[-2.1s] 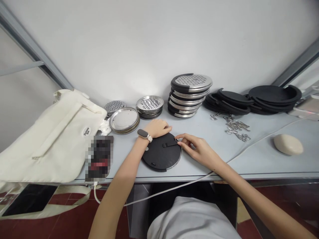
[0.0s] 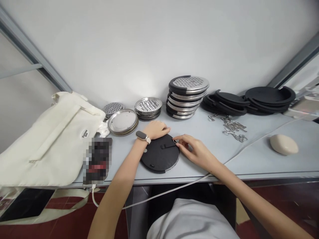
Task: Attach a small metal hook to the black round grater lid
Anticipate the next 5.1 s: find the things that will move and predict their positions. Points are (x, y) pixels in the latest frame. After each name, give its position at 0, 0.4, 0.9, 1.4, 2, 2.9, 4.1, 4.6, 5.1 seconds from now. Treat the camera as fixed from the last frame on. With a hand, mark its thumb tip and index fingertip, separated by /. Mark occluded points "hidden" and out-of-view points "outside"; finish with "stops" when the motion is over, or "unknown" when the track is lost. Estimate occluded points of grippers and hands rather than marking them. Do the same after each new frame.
right hand: (179, 144)/(173, 141) (179, 144)/(174, 141) (179, 144)/(174, 141) (180, 143)/(175, 140) (181, 142)/(173, 141) (183, 140)/(181, 144) (177, 140)/(173, 138) (180, 144)/(176, 144) (179, 147)/(174, 143)

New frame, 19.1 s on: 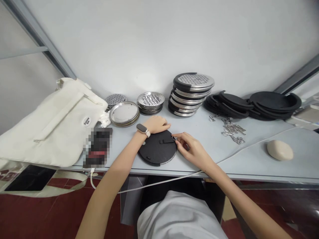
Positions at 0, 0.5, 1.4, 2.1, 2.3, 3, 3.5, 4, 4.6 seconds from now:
right hand: (178, 142)/(171, 137) (178, 143)/(172, 138) (177, 143)/(173, 138) (179, 140)/(177, 131) (179, 140)/(175, 131) (178, 142)/(171, 137) (178, 142)/(172, 137) stops

